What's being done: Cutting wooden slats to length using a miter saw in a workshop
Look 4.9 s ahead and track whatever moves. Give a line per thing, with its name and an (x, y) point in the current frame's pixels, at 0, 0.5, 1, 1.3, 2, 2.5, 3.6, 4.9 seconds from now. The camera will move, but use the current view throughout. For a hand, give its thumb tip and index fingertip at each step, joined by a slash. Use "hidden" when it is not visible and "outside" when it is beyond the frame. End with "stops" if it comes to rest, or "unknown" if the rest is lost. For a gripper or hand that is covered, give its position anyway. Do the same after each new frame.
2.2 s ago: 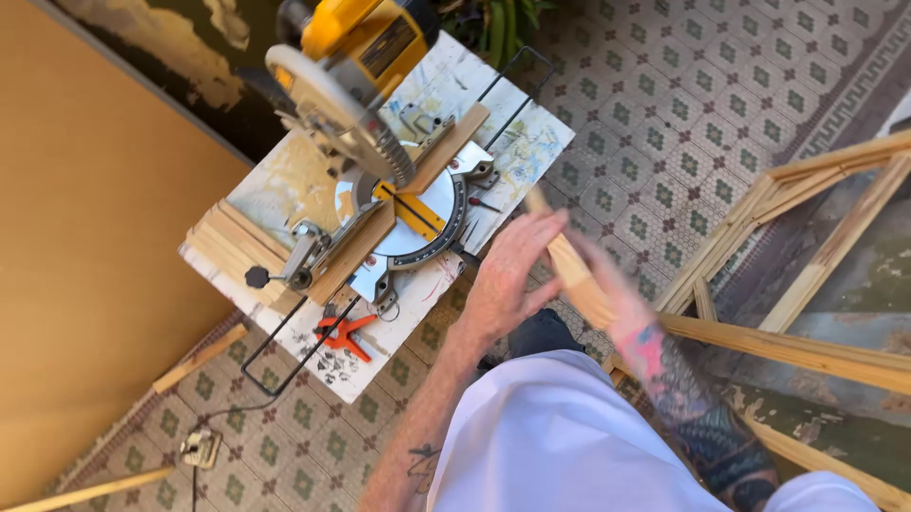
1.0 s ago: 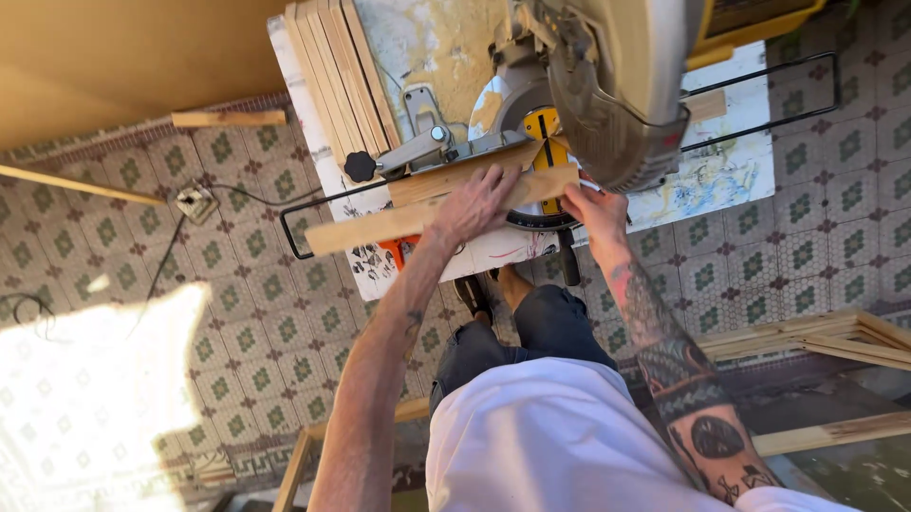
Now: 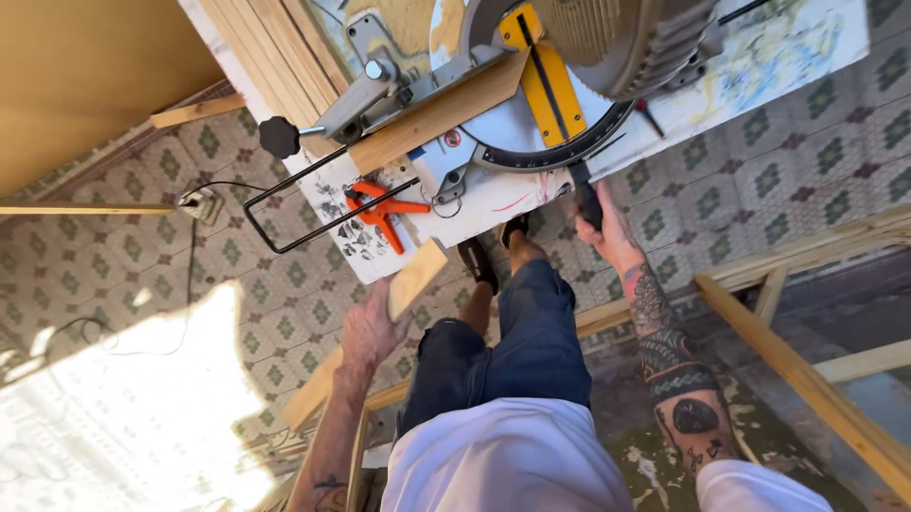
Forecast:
pine wooden slat: (370, 331) (378, 372) (350, 256) (285, 226) (333, 201) (342, 201) (337, 200) (348, 202)
yellow and grey DeWalt miter saw: (591, 57) (591, 57) (591, 57) (591, 57) (591, 57) (591, 57) (591, 57) (575, 68)
left hand: (408, 312)/(392, 293) (418, 353)/(404, 333) (372, 260)/(332, 227) (267, 158)/(259, 152) (327, 132)/(331, 118) (354, 151)/(350, 167) (354, 164)/(344, 160) (357, 160)/(346, 154)
right hand: (603, 179)/(568, 214) (568, 212)/(593, 209) (563, 183)/(578, 177) (567, 175)/(576, 180) (563, 184)/(572, 191) (568, 180)/(576, 197) (586, 181)/(570, 207) (576, 174)/(565, 191)

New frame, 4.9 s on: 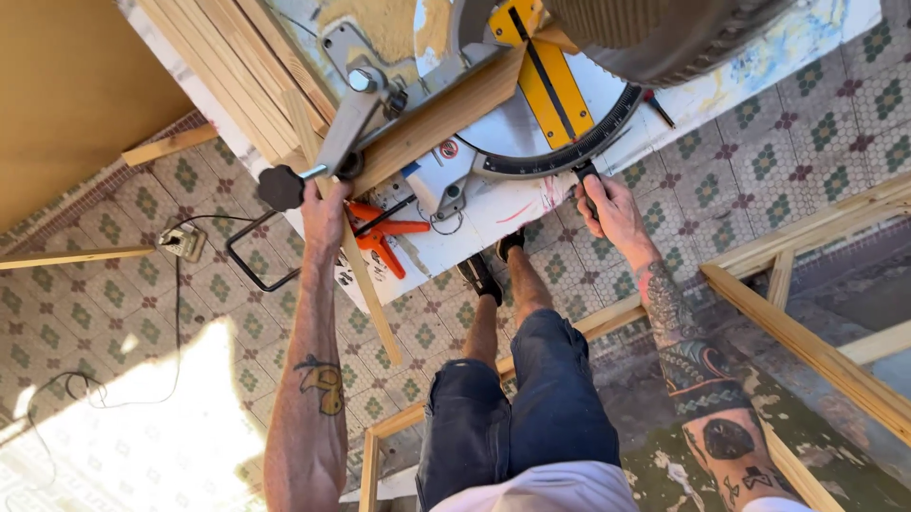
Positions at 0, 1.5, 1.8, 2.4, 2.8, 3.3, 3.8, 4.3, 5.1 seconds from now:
pine wooden slat: (343, 230) (345, 238) (343, 239) (337, 238) (324, 245) (289, 258) (280, 373) (307, 415) (376, 187)
yellow and grey DeWalt miter saw: (584, 64) (560, 90) (559, 92) (560, 93) (562, 85) (572, 80) (578, 80) (559, 84) (580, 61)
left hand: (349, 185)/(337, 179) (349, 195)/(347, 193) (348, 191)/(343, 187) (348, 194)/(344, 208) (333, 173)/(308, 172) (293, 218)/(271, 194) (306, 388)/(284, 369) (366, 374)/(329, 354) (484, 148)/(469, 102)
right hand: (587, 177)/(576, 196) (482, 198)/(465, 209) (481, 196)/(463, 208) (462, 192)/(461, 213) (461, 201)/(465, 212) (465, 238)/(484, 241) (499, 251)/(466, 241) (490, 242)/(465, 249) (486, 232)/(455, 242)

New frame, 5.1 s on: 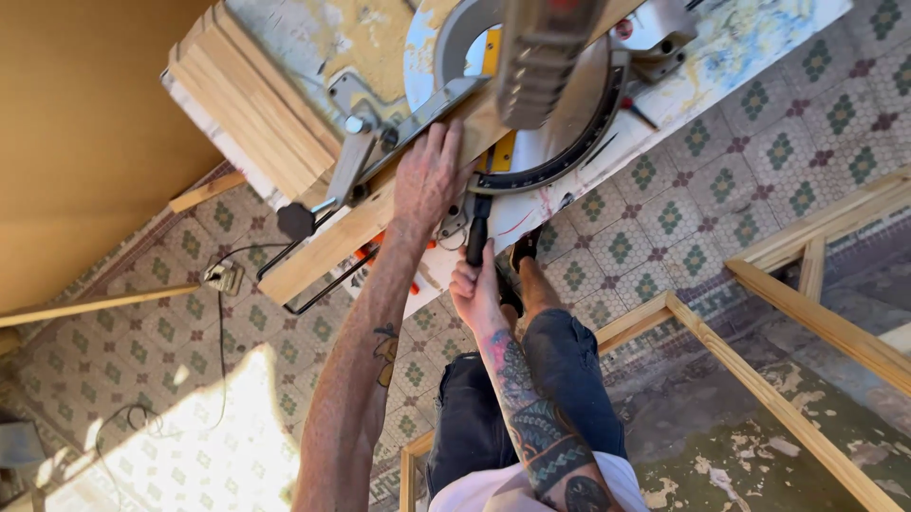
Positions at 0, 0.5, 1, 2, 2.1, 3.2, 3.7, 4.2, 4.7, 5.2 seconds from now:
pine wooden slat: (382, 206) (384, 198) (407, 189) (408, 182) (402, 172) (413, 189) (413, 193) (414, 195) (404, 199) (404, 201)
yellow and grey DeWalt miter saw: (541, 78) outside outside outside outside hidden hidden (624, 66) (610, 90) (607, 98)
grey hold-down clamp with black knob: (339, 171) (339, 171) (339, 171) (321, 158) (334, 160) stops
left hand: (476, 162)/(458, 123) (472, 160)/(468, 122) (481, 158)/(488, 113) (332, 176)/(302, 158) (331, 191)/(310, 190) (472, 153)/(489, 118) (471, 153)/(479, 126) (473, 146)/(485, 122) (464, 142)/(474, 120) (468, 146)/(473, 126)
right hand: (489, 239)/(461, 251) (560, 267)/(547, 275) (693, 192)/(674, 193) (466, 155)/(451, 137) (459, 153)/(449, 134) unknown

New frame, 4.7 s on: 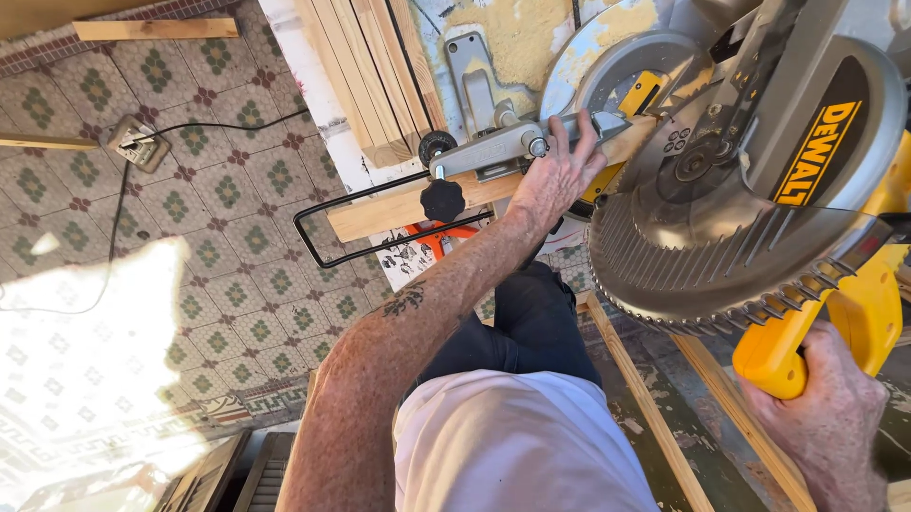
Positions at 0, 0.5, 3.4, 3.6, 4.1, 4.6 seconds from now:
pine wooden slat: (484, 183) (483, 185) (512, 171) (512, 173) (516, 173) (512, 184)
yellow and grey DeWalt miter saw: (733, 178) (728, 184) (849, 229) stops
left hand: (573, 157)/(590, 140) (573, 161)/(585, 143) (473, 198)/(483, 170) (474, 197)/(484, 173) (478, 199)/(483, 172) (471, 204)/(470, 183)
right hand: (741, 362)/(796, 352) (735, 357)/(776, 357) (840, 339)/(859, 332) (602, 233)/(631, 182) (605, 204)/(620, 159) (636, 168)/(652, 130)

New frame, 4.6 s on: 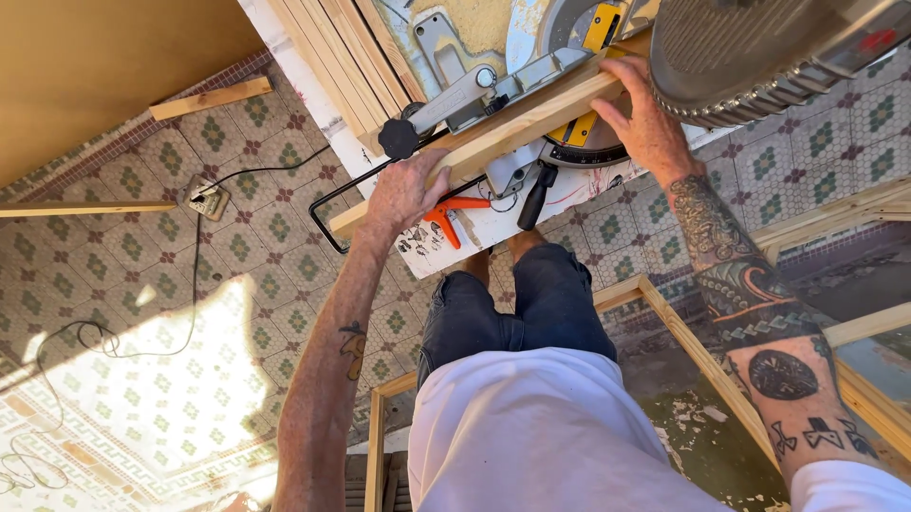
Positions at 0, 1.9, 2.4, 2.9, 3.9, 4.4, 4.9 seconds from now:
pine wooden slat: (481, 145) (476, 155) (476, 159) (471, 164) (468, 160) (472, 161) (477, 162)
yellow and grey DeWalt miter saw: (705, 57) (705, 57) (714, 76) (719, 88) (695, 94) (687, 95) (704, 95)
left hand: (447, 170)/(446, 154) (537, 133)/(553, 116) (540, 124)/(557, 101) (527, 120)/(557, 96) (536, 116)/(549, 91) (531, 120)/(550, 97) (531, 124)/(557, 101)

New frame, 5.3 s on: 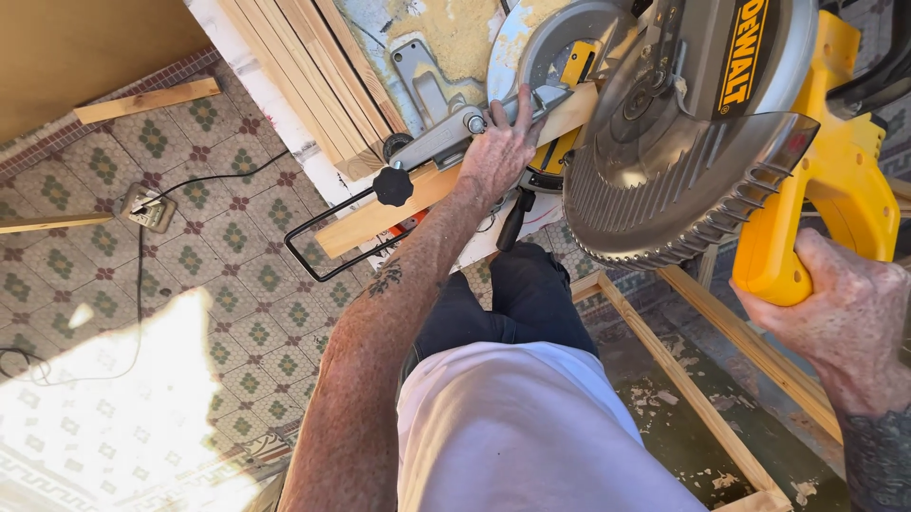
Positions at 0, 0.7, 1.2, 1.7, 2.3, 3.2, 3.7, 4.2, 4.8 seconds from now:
pine wooden slat: (458, 174) (453, 176) (454, 175) (455, 174) (455, 177) (463, 173) (468, 157) (455, 169) (449, 160)
yellow and grey DeWalt miter saw: (683, 128) (660, 130) (659, 128) (659, 128) (651, 133) (695, 99) (727, 74) stops
left hand: (517, 140)/(545, 117) (507, 134)/(534, 111) (509, 138)/(535, 120) (512, 135)/(536, 111) (510, 135)/(531, 116) (523, 135)/(551, 112) (518, 149)/(552, 104) (509, 156)/(517, 105) (498, 143)/(490, 128)
right hand: (742, 269)/(788, 269) (697, 269)/(744, 285) (696, 269)/(735, 282) (689, 273)/(730, 287) (675, 272)/(710, 285) unknown

